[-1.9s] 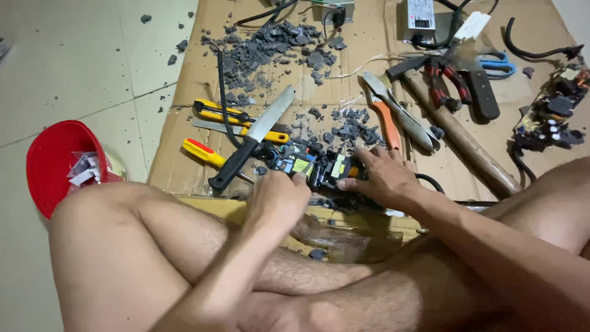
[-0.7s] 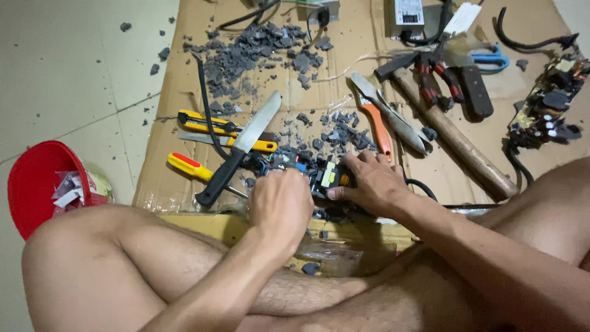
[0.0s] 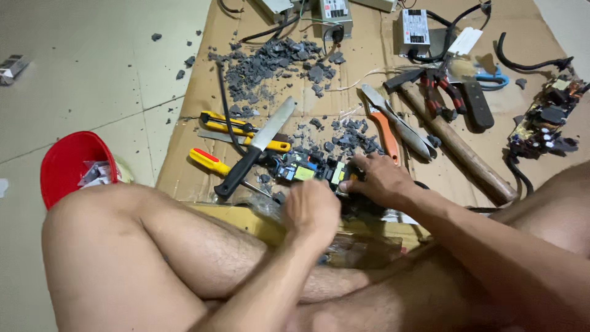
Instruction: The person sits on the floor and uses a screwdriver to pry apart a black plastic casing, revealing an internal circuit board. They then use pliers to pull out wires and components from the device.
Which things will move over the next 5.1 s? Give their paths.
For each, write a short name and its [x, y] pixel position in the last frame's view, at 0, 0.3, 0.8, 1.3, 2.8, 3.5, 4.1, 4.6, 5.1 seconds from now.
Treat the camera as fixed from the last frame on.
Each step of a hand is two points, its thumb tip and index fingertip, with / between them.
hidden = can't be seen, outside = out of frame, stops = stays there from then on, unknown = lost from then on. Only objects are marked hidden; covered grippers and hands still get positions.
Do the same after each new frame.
amber-handled flat screwdriver: [318, 179] [318, 190] [309, 188] [316, 179] [314, 177] [321, 185] [306, 198] stops
left hand: [324, 185]/[326, 203] [323, 186]/[320, 212] [306, 188]/[319, 223] [310, 170]/[298, 186] [308, 165]/[301, 178] [325, 182]/[325, 210] [306, 195]/[305, 226] [299, 196]/[299, 227] [292, 193]/[296, 220]
right hand: [341, 187]/[352, 170] [343, 190]/[353, 171] [339, 188]/[352, 166] [334, 192]/[354, 168] [333, 193]/[351, 169] [336, 190]/[354, 169] [344, 155]/[355, 151] [338, 195]/[357, 171] [372, 161]/[379, 153]

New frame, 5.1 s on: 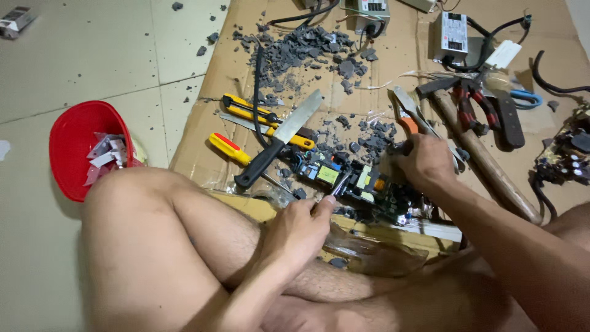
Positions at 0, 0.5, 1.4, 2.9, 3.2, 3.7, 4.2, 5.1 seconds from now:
circuit board with black cables: [352, 183] [353, 181] [350, 186] [366, 167] [376, 151] [379, 166] stops
amber-handled flat screwdriver: [330, 196] [291, 168] [276, 194] [292, 188] stops
orange-handled paintbrush: [407, 124] [407, 124] [407, 124] [407, 124] [407, 124] [407, 124] [409, 121] [418, 110]
silver metal snips: [420, 120] [420, 120] [420, 120] [420, 120] [420, 120] [420, 120] [426, 112] [443, 108]
left hand: [328, 197]/[324, 223] [287, 168]/[303, 193] [273, 183]/[287, 206] [264, 182]/[252, 161] [277, 183]/[260, 168] [325, 201]/[315, 186] [326, 203]/[319, 189] [355, 208]/[349, 204]
right hand: [395, 167]/[402, 160] [344, 142]/[348, 147] [325, 158]/[348, 137] [373, 177]/[386, 155] [385, 161]/[402, 146] [394, 146]/[413, 152] [402, 149]/[426, 149] [395, 146]/[409, 153]

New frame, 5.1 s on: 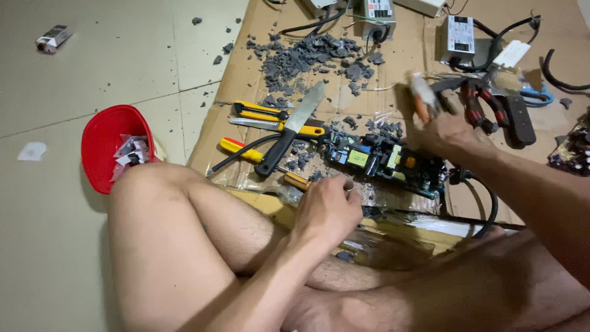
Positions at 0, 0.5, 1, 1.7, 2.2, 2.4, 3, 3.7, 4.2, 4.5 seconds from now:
circuit board with black cables: [385, 163] [385, 163] [383, 166] [381, 163] [378, 164] [382, 162] [381, 160] [382, 161] [372, 189] [374, 188]
amber-handled flat screwdriver: [299, 182] [299, 182] [299, 182] [299, 182] [299, 182] [299, 182] [299, 182] [329, 177] hidden hidden
orange-handled paintbrush: [421, 106] [353, 162] [373, 166] [324, 142] [299, 144] [263, 124] [268, 119] stops
silver metal snips: [446, 103] [451, 120] stops
left hand: [358, 197]/[353, 196] [350, 173]/[351, 180] [360, 203]/[353, 191] [318, 164]/[314, 165] [296, 178]/[292, 169] [286, 162]/[266, 144] [286, 167]/[275, 159] [331, 191]/[317, 178] [348, 188]/[340, 200] [351, 173]/[345, 186]
right hand: [400, 143]/[415, 151] [383, 185]/[395, 176] [404, 192]/[422, 161] [400, 188]/[416, 162] [397, 187]/[414, 157] [388, 184]/[409, 148] [386, 186]/[406, 154] [377, 186]/[404, 157] [371, 221]/[386, 167] [375, 221]/[388, 170]

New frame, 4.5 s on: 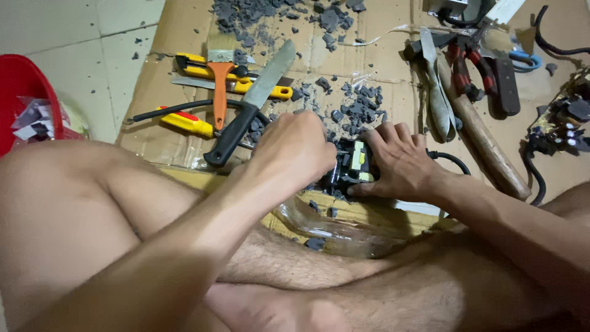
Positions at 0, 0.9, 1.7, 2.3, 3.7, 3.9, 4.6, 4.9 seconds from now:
circuit board with black cables: [348, 161] [350, 158] [357, 158] [347, 155] [347, 151] stops
amber-handled flat screwdriver: hidden [327, 170] [322, 187] [318, 201] hidden [431, 214] [418, 220] [410, 223]
left hand: [324, 149]/[316, 165] [335, 181]/[337, 201] [333, 179]/[336, 187] [329, 182]/[324, 195] [349, 198]/[342, 190] [355, 199]/[347, 181] [346, 167]/[344, 162] [349, 190]/[348, 188]
right hand: [348, 198]/[365, 141] [349, 195]/[367, 143] [353, 194]/[371, 146] [350, 187]/[368, 142] [366, 166]/[374, 144] [365, 163]/[369, 141] [363, 166]/[369, 139] [361, 167]/[372, 137]

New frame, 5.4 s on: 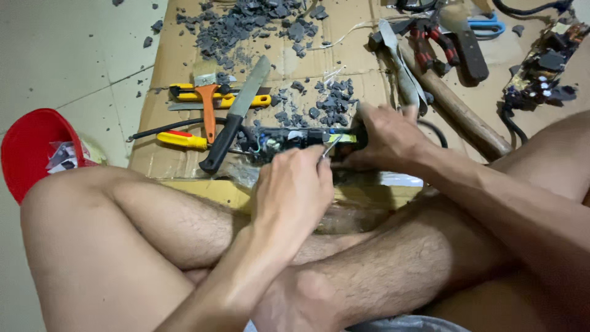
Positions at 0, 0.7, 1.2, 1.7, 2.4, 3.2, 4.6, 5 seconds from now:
amber-handled flat screwdriver: [322, 157] [306, 155] [308, 154] [306, 160] [274, 183] [288, 168] [325, 147] [318, 159]
left hand: [325, 169]/[330, 162] [301, 158]/[303, 167] [298, 158]/[299, 162] [304, 167]/[300, 163] [274, 186]/[276, 182] [294, 175]/[297, 174] [321, 153]/[313, 161] [316, 164]/[309, 176]
right hand: [348, 166]/[359, 131] [339, 162]/[359, 130] [336, 157]/[352, 139] [322, 145]/[340, 129] [323, 136]/[332, 133] [330, 125]/[347, 125] [358, 131]/[361, 129] [370, 121]/[364, 107]

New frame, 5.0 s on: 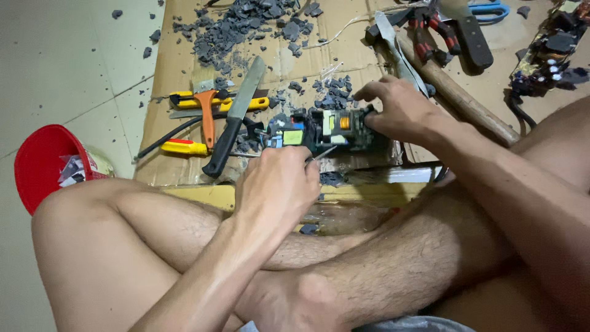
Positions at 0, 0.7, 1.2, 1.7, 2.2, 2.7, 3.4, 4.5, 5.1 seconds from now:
circuit board with black cables: [327, 129] [315, 123] [318, 121] [316, 123] [316, 119] [311, 114] [314, 135] [326, 137] [316, 136]
amber-handled flat screwdriver: [313, 160] [298, 172] [294, 157] [293, 151] [298, 149] [286, 155] [275, 181] [308, 140] [318, 156]
left hand: [310, 164]/[305, 176] [298, 175]/[294, 184] [296, 157]/[297, 157] [291, 156]/[290, 148] [298, 160]/[295, 146] [289, 160]/[286, 147] [278, 190]/[276, 177] [298, 119]/[295, 128] [321, 183]/[311, 169]
right hand: [367, 116]/[361, 101] [335, 125]/[350, 129] [342, 106]/[356, 130] [344, 121]/[344, 130] [330, 136]/[339, 128] [325, 126]/[333, 110] [332, 153]/[341, 142] [343, 157]/[336, 115] [347, 152]/[338, 122]

